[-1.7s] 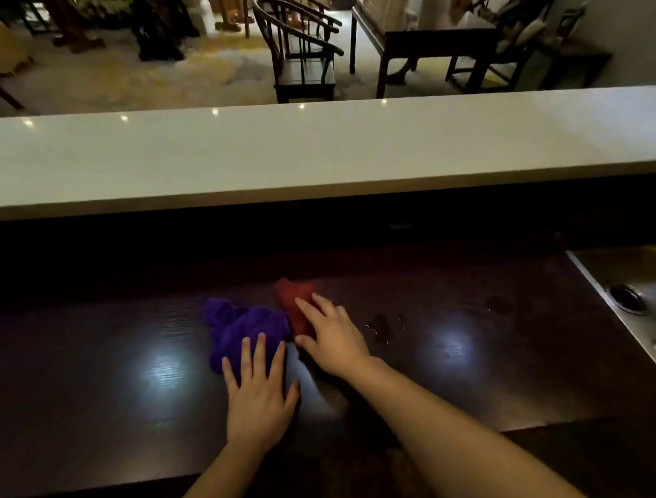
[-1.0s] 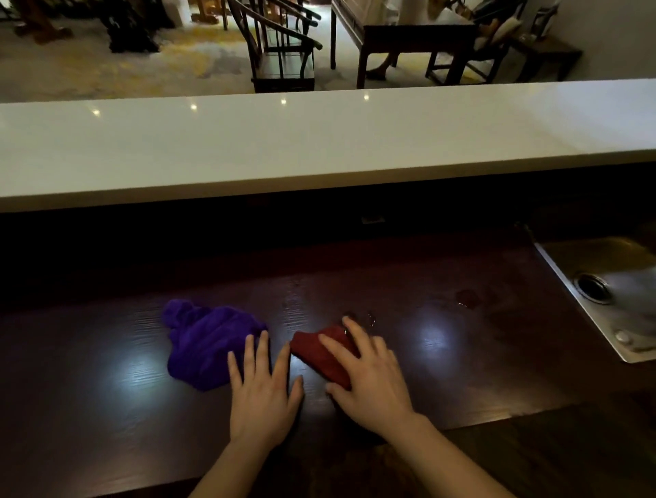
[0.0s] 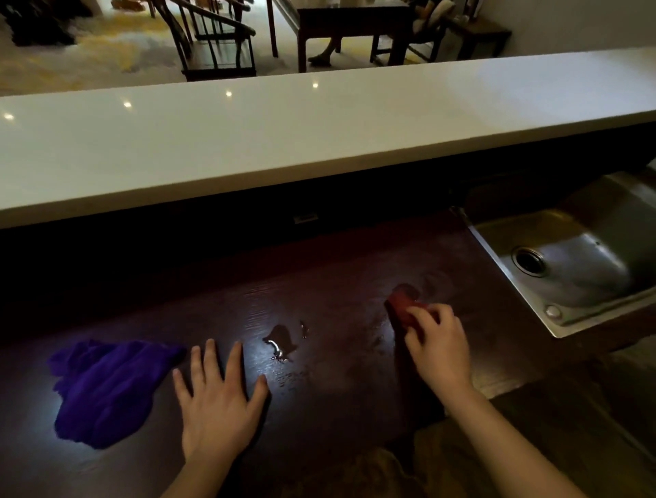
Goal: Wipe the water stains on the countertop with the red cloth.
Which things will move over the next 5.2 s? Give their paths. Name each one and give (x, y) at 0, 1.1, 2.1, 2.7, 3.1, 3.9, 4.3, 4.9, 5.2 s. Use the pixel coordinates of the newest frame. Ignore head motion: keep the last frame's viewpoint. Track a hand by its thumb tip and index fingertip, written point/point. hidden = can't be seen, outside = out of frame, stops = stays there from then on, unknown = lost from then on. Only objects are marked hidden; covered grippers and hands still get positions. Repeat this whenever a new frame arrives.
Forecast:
red cloth: (410, 313) (392, 337) (369, 299) (454, 279) (446, 279) (360, 265) (373, 288) (376, 350) (465, 316)
right hand: (412, 333)/(412, 311) (388, 353)/(376, 335) (365, 307)/(355, 284) (447, 281)/(453, 261) (440, 281)/(443, 262) (355, 270)/(353, 250) (367, 295)/(366, 273) (377, 365)/(369, 336) (461, 328)/(467, 305)

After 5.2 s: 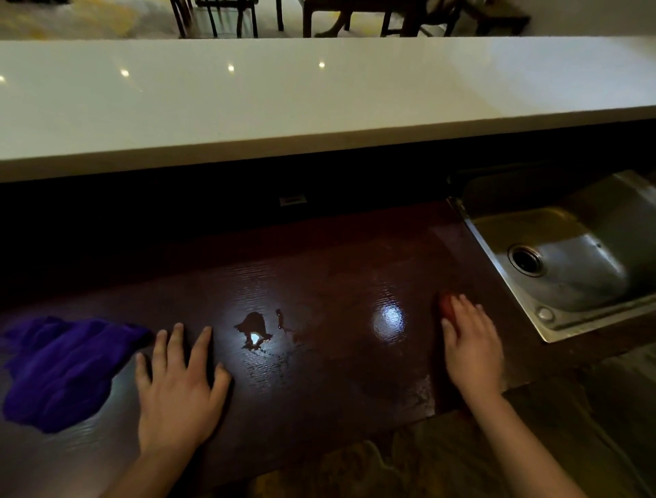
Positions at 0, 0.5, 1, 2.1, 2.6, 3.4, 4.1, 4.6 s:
red cloth: (453, 313) (352, 290) (359, 260) (303, 284) (284, 282) (254, 329) (258, 354) (223, 323)
left hand: (217, 367)/(200, 336) (220, 366)/(203, 333) (220, 366)/(204, 334) (213, 364)/(203, 333) (202, 358)/(199, 338) (201, 358)/(196, 341) (202, 359)/(197, 342) (190, 364)/(188, 343)
right hand: (447, 326)/(456, 302) (350, 300)/(353, 274) (351, 263)/(356, 241) (295, 294)/(294, 272) (275, 290)/(275, 270) (254, 332)/(241, 315) (259, 391)/(253, 349) (224, 351)/(212, 330)

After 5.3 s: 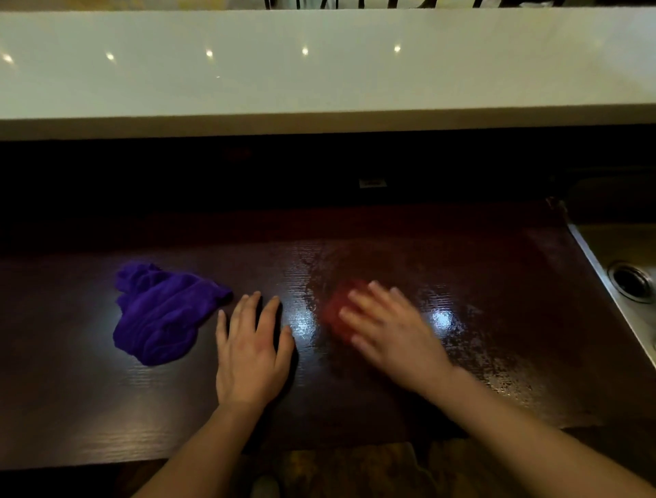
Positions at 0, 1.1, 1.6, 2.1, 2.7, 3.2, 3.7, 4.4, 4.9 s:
red cloth: (351, 311) (533, 301) (497, 267) (416, 298) (460, 279) (394, 266) (350, 262) (291, 280) (409, 325)
left hand: (284, 326)/(274, 300) (347, 336)/(332, 301) (343, 333)/(325, 301) (340, 332)/(320, 302) (338, 333)/(319, 302) (288, 348)/(277, 314) (269, 359)/(261, 326) (265, 361)/(252, 324) (274, 363)/(263, 327)
right hand: (355, 337)/(346, 312) (522, 302)/(532, 286) (490, 271)/(489, 256) (419, 320)/(409, 299) (450, 291)/(449, 272) (377, 274)/(383, 251) (334, 274)/(338, 252) (283, 302)/(277, 278) (396, 345)/(397, 321)

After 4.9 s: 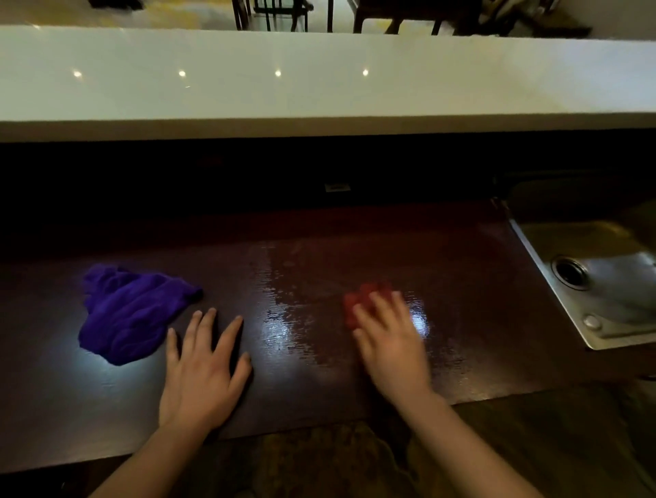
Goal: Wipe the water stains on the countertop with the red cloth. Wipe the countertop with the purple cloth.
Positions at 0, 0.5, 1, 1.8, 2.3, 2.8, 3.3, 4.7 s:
red cloth: (371, 311) (451, 270) (231, 283) (204, 250) stops
purple cloth: (133, 312) (133, 312) (133, 312) (133, 312) (207, 303) (297, 250) (280, 293) (391, 333)
left hand: (244, 354)/(234, 322) (243, 353)/(234, 323) (228, 357)/(212, 319) (215, 352)/(212, 331) (208, 351)/(203, 333) (232, 345)/(216, 317) (227, 344)/(215, 318) (288, 365)/(286, 328)
right hand: (360, 331)/(361, 310) (435, 277)/(441, 263) (226, 297)/(222, 279) (130, 276)/(116, 257) (203, 329)/(189, 308) (278, 266)/(284, 230) (259, 322)/(259, 287) (362, 347)/(372, 318)

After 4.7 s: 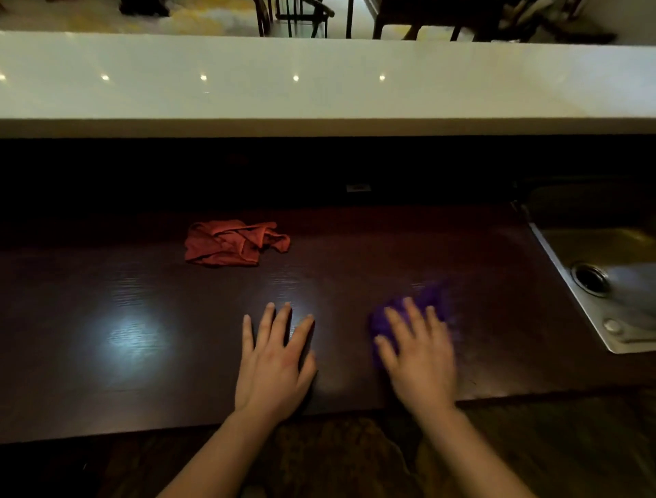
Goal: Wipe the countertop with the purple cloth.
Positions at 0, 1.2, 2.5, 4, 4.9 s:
purple cloth: (410, 329) (486, 317) (448, 223) (400, 250) (334, 282)
left hand: (310, 354)/(309, 319) (350, 323)/(327, 298) (350, 315)/(322, 292) (344, 312)/(324, 293) (291, 311)/(284, 290)
right hand: (382, 341)/(391, 313) (468, 332)/(469, 298) (416, 227)/(434, 207) (379, 266)/(380, 233) (308, 303)/(310, 266)

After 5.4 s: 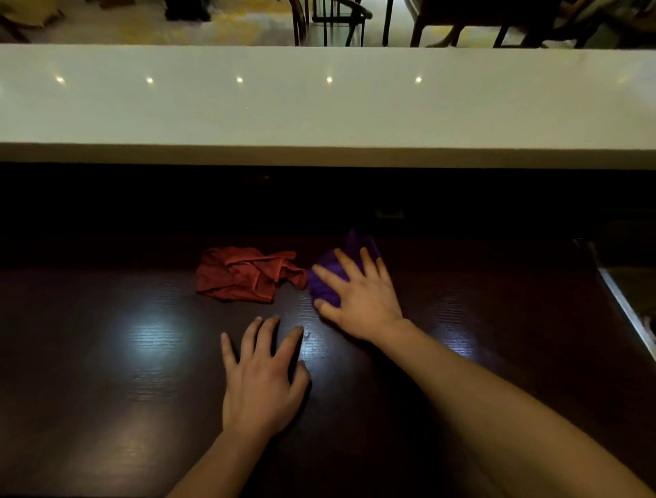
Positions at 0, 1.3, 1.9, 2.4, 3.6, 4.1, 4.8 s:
purple cloth: (344, 277) (343, 368) (460, 376) (516, 375) (472, 325) (348, 366) (237, 373)
left hand: (301, 366)/(298, 334) (287, 358)/(282, 330) (303, 367)/(297, 333) (298, 366)/(293, 335) (301, 366)/(295, 336) (215, 390)/(220, 354) (180, 379)/(181, 349)
right hand: (317, 303)/(317, 265) (326, 414)/(314, 363) (419, 408)/(429, 356) (534, 337)/(516, 330) (439, 321)/(450, 294) (319, 373)/(320, 341) (202, 408)/(189, 374)

